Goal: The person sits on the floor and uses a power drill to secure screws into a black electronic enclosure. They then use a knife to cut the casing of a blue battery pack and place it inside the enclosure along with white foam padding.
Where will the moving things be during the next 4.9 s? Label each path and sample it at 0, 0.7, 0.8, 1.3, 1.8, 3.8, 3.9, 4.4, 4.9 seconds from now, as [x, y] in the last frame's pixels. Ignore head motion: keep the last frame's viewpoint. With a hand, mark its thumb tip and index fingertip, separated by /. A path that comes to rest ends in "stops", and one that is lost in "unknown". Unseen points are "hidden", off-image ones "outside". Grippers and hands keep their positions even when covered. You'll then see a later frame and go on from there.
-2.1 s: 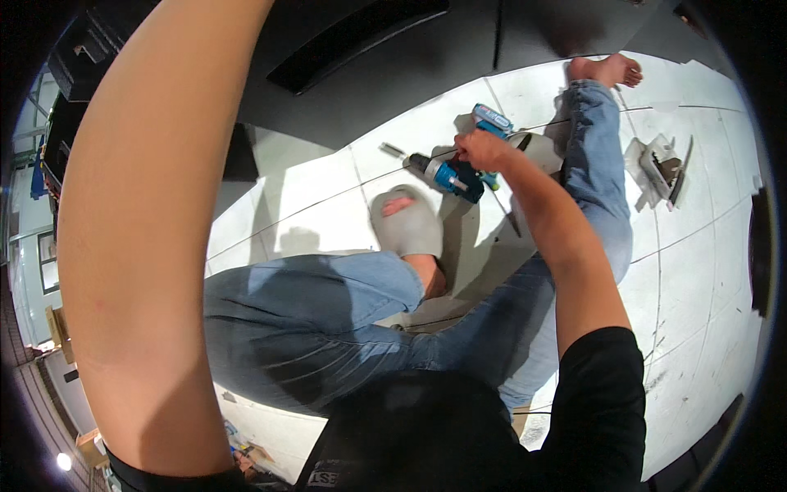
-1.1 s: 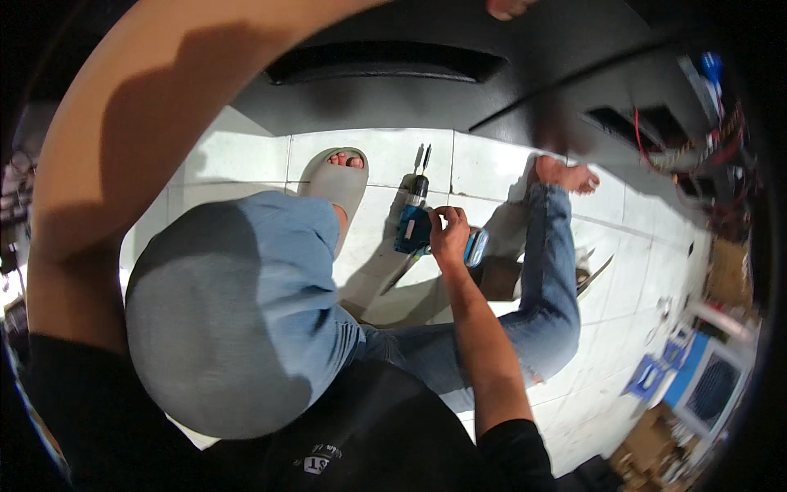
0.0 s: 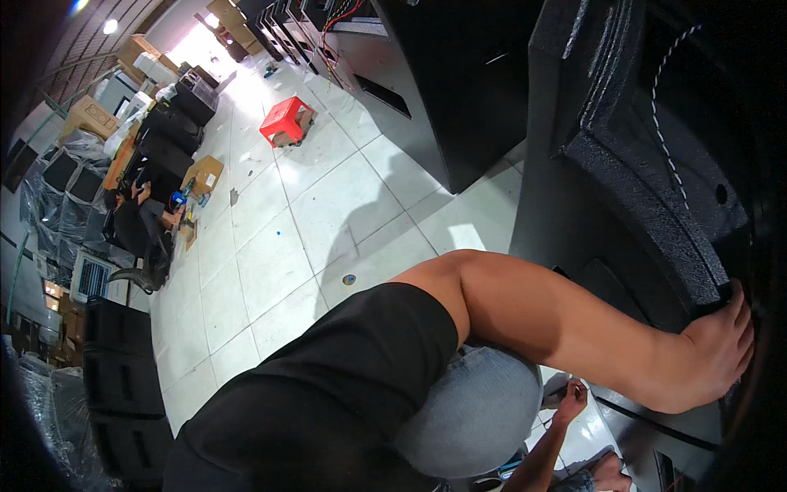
blue cordless drill: [534, 417] [511, 426] [524, 441] outside hidden outside outside outside outside
small black screw: hidden hidden hidden [590, 401] [639, 367] [665, 360] [665, 358] [674, 355] hidden
right hand: [573, 382]/[576, 381] [486, 426]/[522, 406] [486, 429]/[525, 410] [465, 482]/[507, 480] [520, 479]/[522, 466] [497, 476]/[527, 472] [501, 475]/[527, 472] [542, 465]/[543, 468] [538, 467]/[546, 468]

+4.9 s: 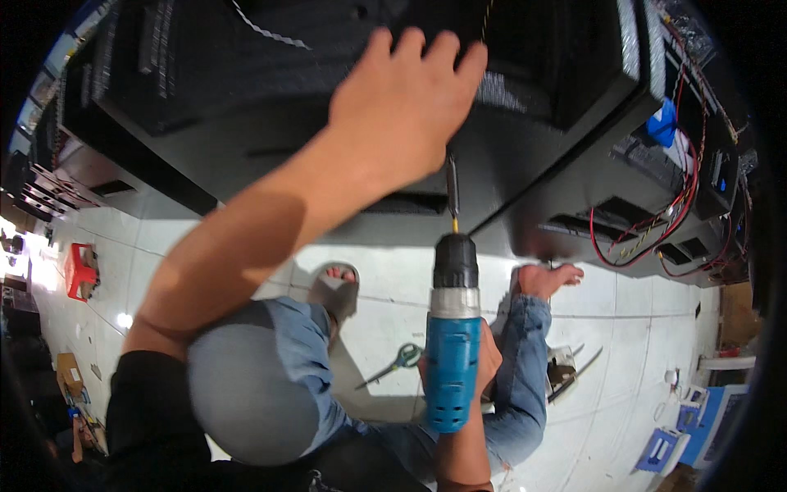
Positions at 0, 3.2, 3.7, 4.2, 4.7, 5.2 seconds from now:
right hand: [438, 340]/[446, 334] [570, 359]/[570, 356] [542, 151]/[544, 142] [513, 66]/[508, 57] [575, 69]/[578, 59] [611, 355]/[618, 343]

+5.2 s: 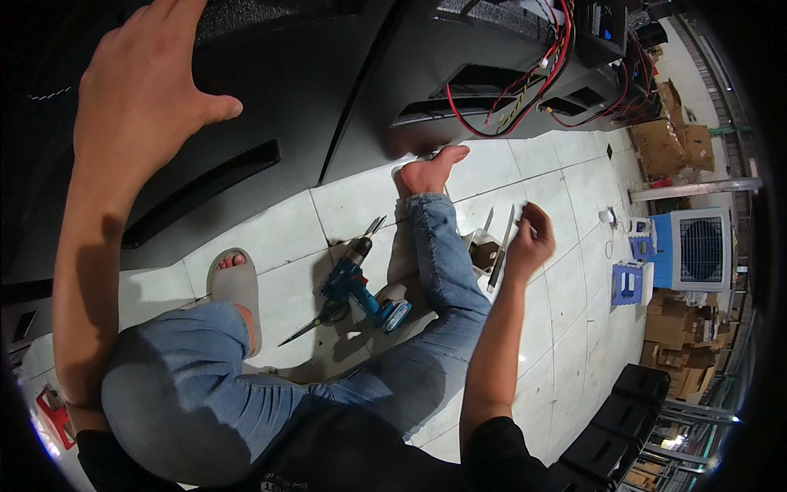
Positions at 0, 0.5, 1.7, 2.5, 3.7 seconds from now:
small black screw: hidden hidden [374, 231] [386, 215] [369, 197]
left hand: [198, 95]/outside outside [375, 237]/[370, 207] [227, 116]/outside [204, 116]/outside
right hand: [524, 218]/[527, 204] [455, 257]/[459, 256] [371, 247]/[370, 227] [389, 215]/[388, 211] [340, 307]/[354, 266]

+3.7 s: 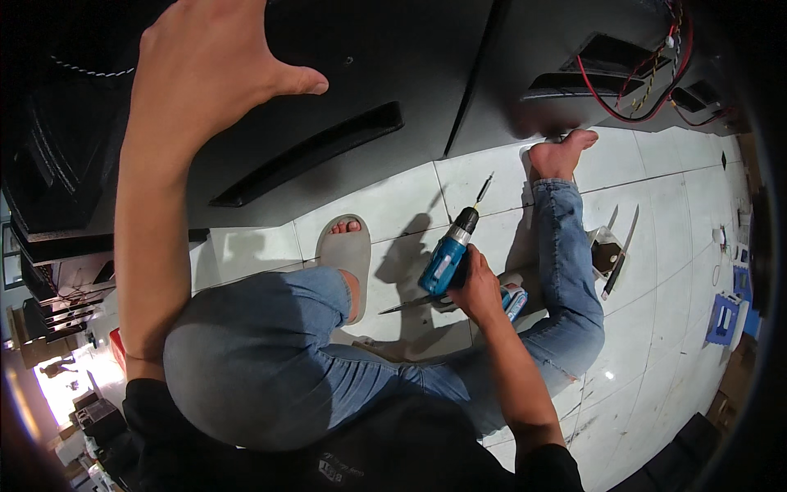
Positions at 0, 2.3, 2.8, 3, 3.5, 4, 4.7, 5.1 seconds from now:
blue cordless drill: [446, 260] [412, 274] [401, 266] [401, 267] [436, 311] [438, 382] [416, 391] [408, 389]
small black screw: [492, 175] [364, 109] stops
right hand: [450, 287]/[471, 246] [431, 280]/[435, 270] [427, 270]/[433, 250] [430, 267]/[439, 241] [443, 287]/[444, 250] [438, 350]/[449, 317] stops

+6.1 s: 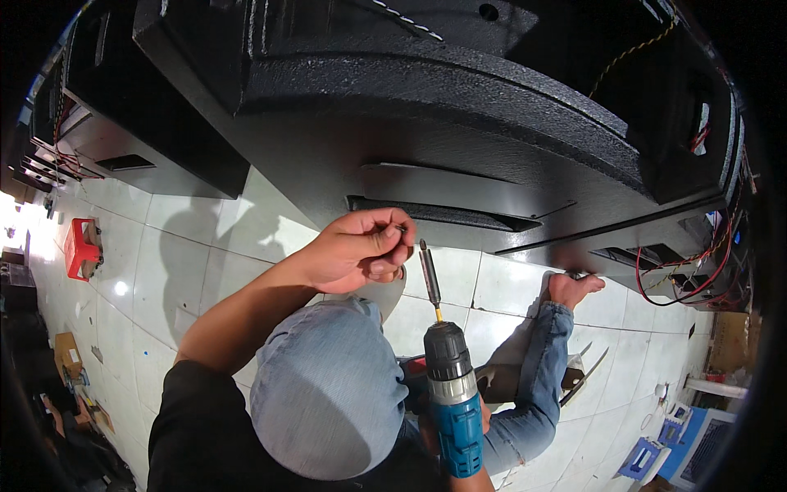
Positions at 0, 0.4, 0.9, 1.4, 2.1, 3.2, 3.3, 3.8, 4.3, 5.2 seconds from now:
blue cordless drill: [457, 416] [450, 421] [437, 418] [430, 417] [429, 419] [480, 469] [489, 474] [476, 469] [446, 457] [406, 414]
small black screw: [402, 229] [389, 219] [393, 243] [378, 240] [402, 231] [537, 282] [563, 288] [524, 290] [435, 226] [389, 194]
left hand: [395, 228]/[406, 241] [377, 218]/[397, 217] [381, 232]/[404, 230] [357, 232]/[388, 250] [407, 269]/[420, 281] [480, 296]/[468, 292] [489, 264]/[474, 255] [469, 260]/[462, 248] [430, 254]/[435, 242] [449, 235]/[446, 233]
right hand: [426, 402]/[440, 391] [421, 400]/[433, 399] [419, 400]/[425, 396] [412, 401]/[421, 398] [414, 400]/[423, 394] [432, 447]/[451, 426] [441, 448]/[460, 429] [432, 451]/[445, 431] [413, 436]/[418, 416] [390, 401]/[396, 397]

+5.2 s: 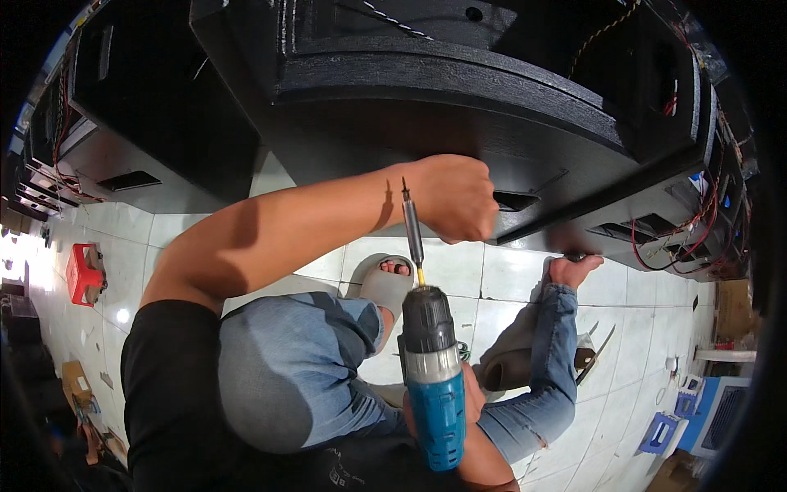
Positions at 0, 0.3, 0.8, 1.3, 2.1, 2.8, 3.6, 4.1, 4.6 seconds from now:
blue cordless drill: [435, 394] [414, 367] [409, 357] [409, 345] [405, 309] [409, 387] [433, 378] [439, 380] [434, 388]
small black screw: [403, 182] [395, 159] [395, 149] [397, 146] [394, 138] [391, 145] stops
small black screw: hidden hidden hidden hidden hidden [337, 280] [386, 258] [390, 222] [389, 235]
left hand: [458, 218]/[455, 216] [468, 217]/[462, 214] [465, 216]/[459, 212] [476, 204]/[466, 203] [478, 196]/[467, 194] [331, 280]/[333, 273] [392, 260]/[403, 254] [378, 224]/[393, 224] [413, 234]/[431, 219]
right hand: [418, 383]/[423, 378] [393, 360]/[409, 344] [393, 348]/[404, 339] [387, 341]/[419, 307] [388, 318]/[420, 277] [402, 395]/[416, 370] [426, 373]/[433, 357] [430, 366]/[435, 360] [420, 367]/[428, 355]

